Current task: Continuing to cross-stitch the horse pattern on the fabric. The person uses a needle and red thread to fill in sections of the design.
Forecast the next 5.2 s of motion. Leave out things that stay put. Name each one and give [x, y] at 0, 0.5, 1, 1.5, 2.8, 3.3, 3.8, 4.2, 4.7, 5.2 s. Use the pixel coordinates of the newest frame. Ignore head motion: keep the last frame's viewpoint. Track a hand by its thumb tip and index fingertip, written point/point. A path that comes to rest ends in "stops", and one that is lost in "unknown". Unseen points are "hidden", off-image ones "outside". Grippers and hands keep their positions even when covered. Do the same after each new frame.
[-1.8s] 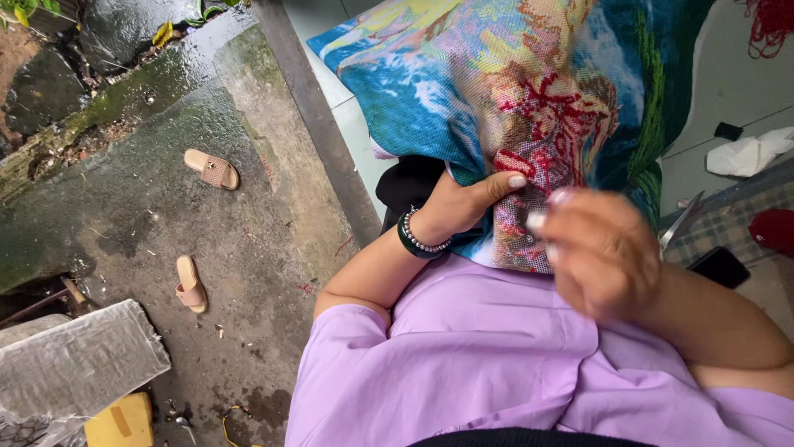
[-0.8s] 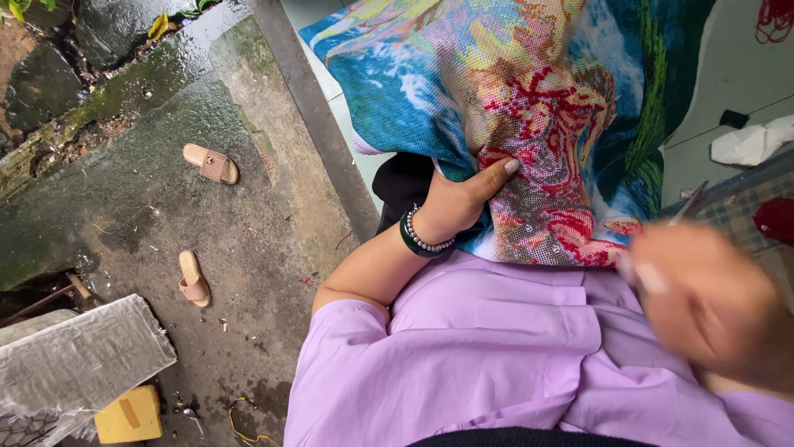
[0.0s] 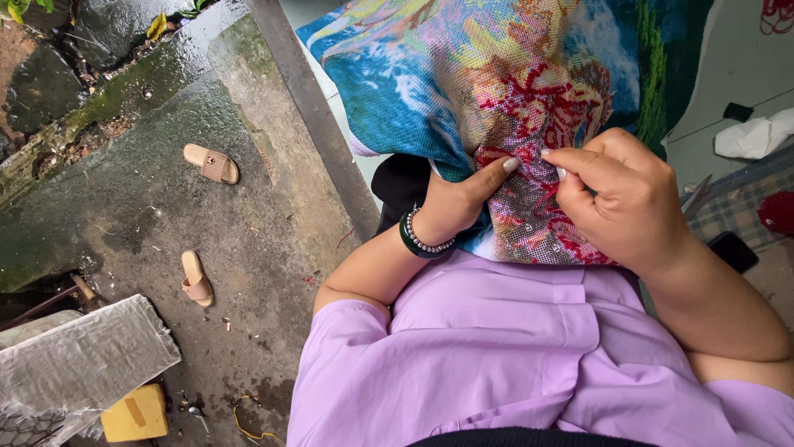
needle with red thread: [540, 154] [539, 154] [541, 155] [536, 157] [615, 154] [655, 119] [698, 81] [547, 153] stops
left hand: [516, 160]/[507, 144] [515, 160]/[506, 138] [513, 157]/[502, 124] [512, 158]/[500, 118] [522, 161]/[513, 126] [525, 160]/[521, 127] [519, 157]/[507, 117] stops
right hand: [574, 167]/[548, 153] [572, 169]/[548, 154] [564, 153]/[547, 150] [552, 147]/[540, 149] [763, 175]/[732, 177] unknown

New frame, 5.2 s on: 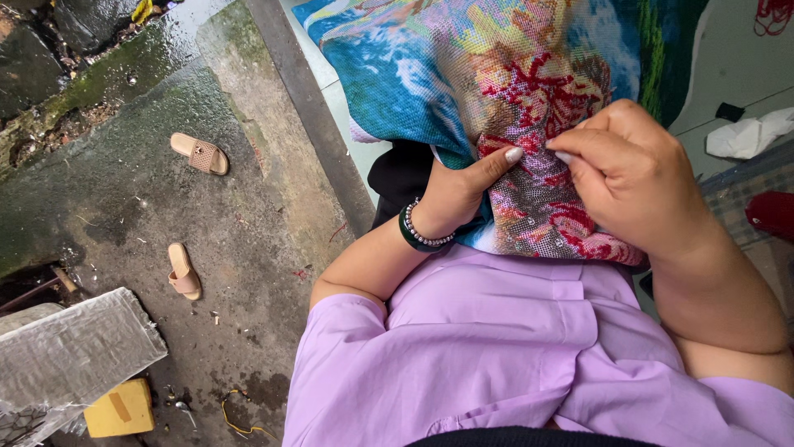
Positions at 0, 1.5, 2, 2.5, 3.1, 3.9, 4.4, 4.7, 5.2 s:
needle with red thread: [543, 147] [526, 148] [634, 284] [685, 138] [545, 148] stops
right hand: [574, 148]/[550, 140] [559, 154]/[533, 144] [728, 396]/[687, 404] [691, 189]/[670, 190] [582, 167]/[555, 146] [580, 151]/[550, 141] [560, 134]/[548, 136] [556, 137]/[547, 140] [555, 139]/[547, 140]

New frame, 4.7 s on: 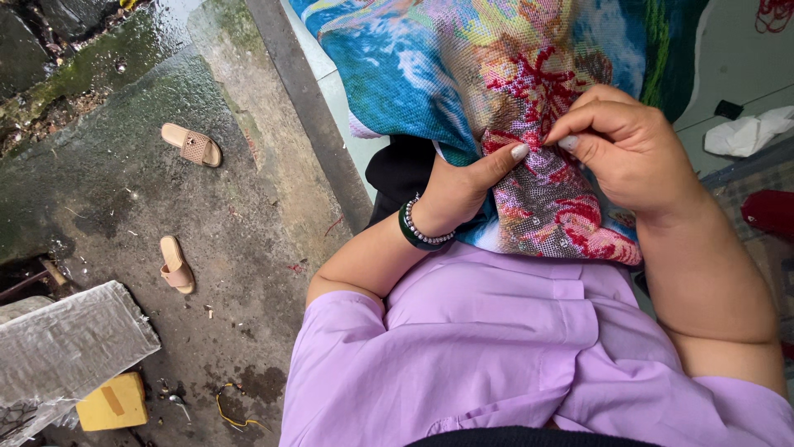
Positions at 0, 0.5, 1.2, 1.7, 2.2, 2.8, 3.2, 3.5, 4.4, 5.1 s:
needle with red thread: [542, 144] [542, 145] [530, 145] [597, 261] [628, 310] [546, 149] [546, 149] [545, 149] [542, 149] [527, 146]
left hand: [524, 146]/[508, 102] [524, 147]/[509, 102] [529, 150]/[521, 117] [528, 149]/[516, 110] [527, 150]/[516, 110] [526, 150]/[513, 115] [526, 150]/[515, 114] [526, 151]/[516, 118] [522, 148]/[506, 106] [528, 156]/[516, 118]
right hand: [559, 133]/[549, 136] [558, 135]/[550, 137] [561, 145]/[536, 142] [652, 404]/[661, 395] [701, 440]/[734, 431] [578, 168]/[556, 149] [582, 173]/[555, 150] [576, 172]/[554, 149] [562, 142]/[551, 143] [553, 159]/[535, 145]

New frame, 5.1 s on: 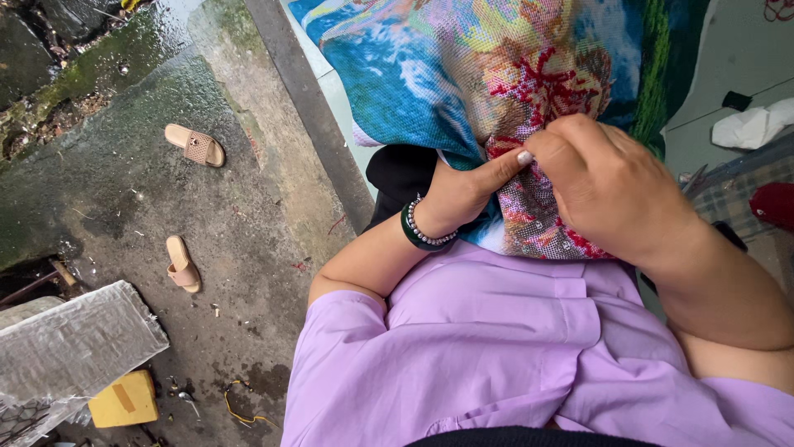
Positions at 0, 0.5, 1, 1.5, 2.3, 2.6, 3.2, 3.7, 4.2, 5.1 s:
needle with red thread: [526, 144] [698, 209] [621, 191] [547, 146] stops
right hand: [553, 156]/[534, 143] [778, 280]/[753, 300] [650, 204]/[650, 223] [579, 161]/[556, 145] [576, 163]/[556, 147] [574, 163]/[556, 147] [568, 135]/[555, 136] [555, 129]/[545, 133] [552, 130]/[545, 135] [584, 150]/[553, 140]

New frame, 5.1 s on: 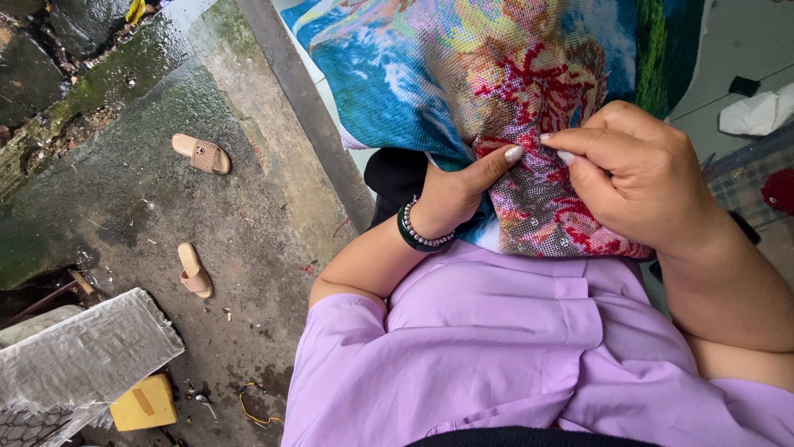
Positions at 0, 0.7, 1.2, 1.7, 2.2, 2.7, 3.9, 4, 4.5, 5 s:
needle with red thread: [540, 142] [540, 143] [536, 144] [519, 143] [587, 171] [653, 198] [541, 141] stops
right hand: [579, 145]/[547, 136] [565, 137]/[547, 135] [547, 130]/[538, 134] [549, 155]/[527, 137] unknown

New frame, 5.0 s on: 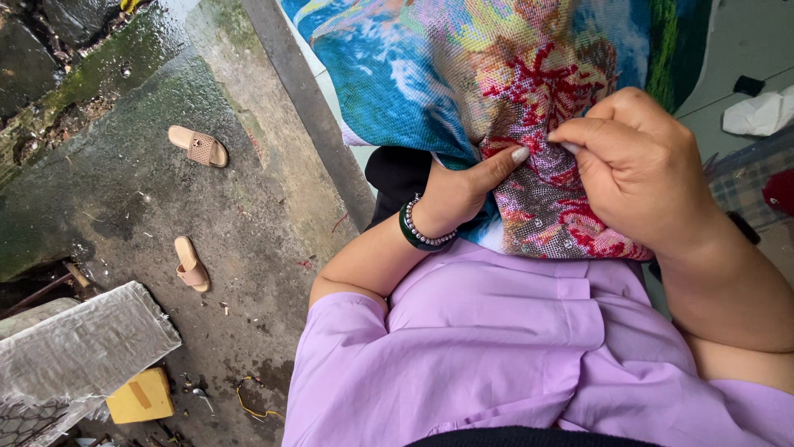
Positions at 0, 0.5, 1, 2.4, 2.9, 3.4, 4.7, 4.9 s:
needle with red thread: [546, 142] [547, 142] [546, 140] [539, 140] [649, 182] [662, 221] [552, 146] [551, 145]
right hand: [581, 136]/[553, 132] [585, 139]/[556, 133] [560, 124]/[549, 130] [554, 149]/[550, 125] [726, 290]/[742, 280] [713, 264]/[686, 244] [579, 154]/[560, 144] [577, 153]/[559, 145]

